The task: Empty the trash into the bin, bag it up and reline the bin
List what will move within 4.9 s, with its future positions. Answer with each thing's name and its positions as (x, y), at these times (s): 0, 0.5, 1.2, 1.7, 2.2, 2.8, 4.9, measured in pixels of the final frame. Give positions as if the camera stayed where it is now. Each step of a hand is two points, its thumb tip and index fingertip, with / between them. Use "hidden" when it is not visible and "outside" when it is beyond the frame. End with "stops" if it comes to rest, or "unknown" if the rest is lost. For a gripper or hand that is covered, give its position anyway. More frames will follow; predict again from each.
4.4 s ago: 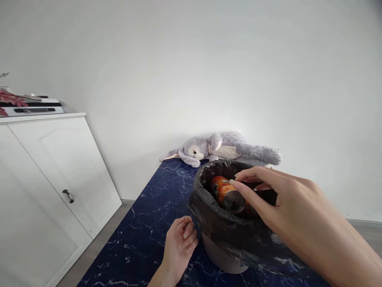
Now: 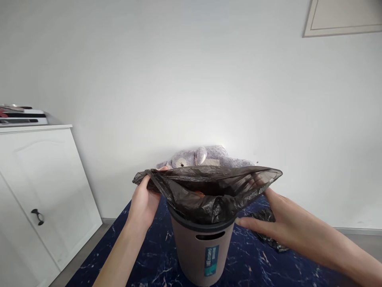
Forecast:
black trash bag: (208, 195) (204, 192) (204, 213) (218, 222) (211, 220) (202, 216) (212, 236)
left hand: (155, 171)/(164, 168) (152, 173)/(160, 169) (159, 171)/(164, 191) (194, 207)/(200, 222) (192, 202)/(202, 214) (188, 214)/(196, 227) (210, 236)/(211, 245)
right hand: (241, 216)/(243, 193) (242, 168)/(229, 166) (257, 174)/(237, 186) (226, 207)/(208, 202) (220, 193)/(210, 201) (204, 202)/(209, 224) (211, 204)/(217, 242)

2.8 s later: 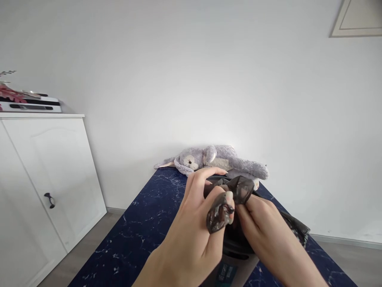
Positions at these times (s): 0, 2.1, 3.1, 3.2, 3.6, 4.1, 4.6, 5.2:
black trash bag: (233, 209) (247, 230) (247, 224) (245, 226) (236, 225) (226, 217) (225, 220) (212, 223)
left hand: (221, 206)/(232, 218) (241, 229)/(244, 238) (243, 212)/(242, 215) (237, 197)/(243, 205) (236, 197)/(234, 210) (205, 177)/(202, 188) (200, 173)/(198, 183) (206, 180)/(205, 190)
right hand: (231, 196)/(236, 218) (250, 197)/(250, 236) (257, 204)/(262, 213) (256, 206)/(260, 217) (243, 209)/(242, 203) (241, 220)/(236, 205) (254, 213)/(256, 211) (219, 206)/(217, 210)

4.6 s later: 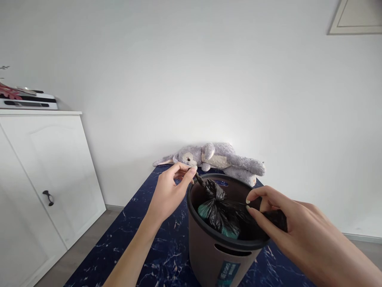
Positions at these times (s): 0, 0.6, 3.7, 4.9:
black trash bag: (221, 212) (209, 215) outside outside
black trash bag: hidden hidden (274, 224) (268, 260)
taupe plastic waste bin: (224, 246) (224, 246) (196, 218) (196, 200)
left hand: (198, 168)/(195, 179) (203, 174)/(202, 185) (197, 179)/(209, 173) (247, 216)/(244, 226)
right hand: (248, 205)/(250, 204) (215, 200)/(214, 204) (281, 220)/(286, 223) unknown

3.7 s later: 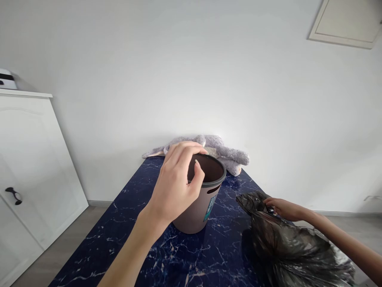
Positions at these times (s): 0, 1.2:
black trash bag: (255, 205) (261, 222)
taupe plastic waste bin: (197, 198) (197, 181)
left hand: (197, 162)/(209, 156) (243, 191)/(240, 199)

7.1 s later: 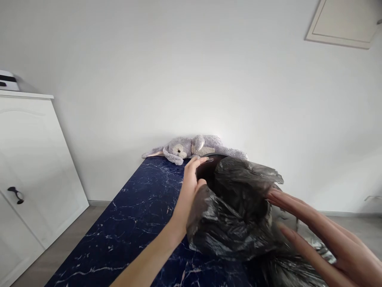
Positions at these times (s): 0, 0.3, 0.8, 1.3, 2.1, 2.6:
black trash bag: (234, 207) (223, 185) (225, 182) (217, 188) (217, 191) (224, 194)
left hand: (209, 173)/(207, 162) (200, 168)/(199, 160) (211, 169)/(207, 161) (191, 160)/(190, 164) (177, 179)/(176, 185) (209, 173)/(192, 151)
right hand: (281, 234)/(270, 195) (263, 224)/(252, 190) (250, 217)/(242, 210) (251, 213)/(240, 202) (230, 152)/(213, 159) (239, 176)/(232, 159)

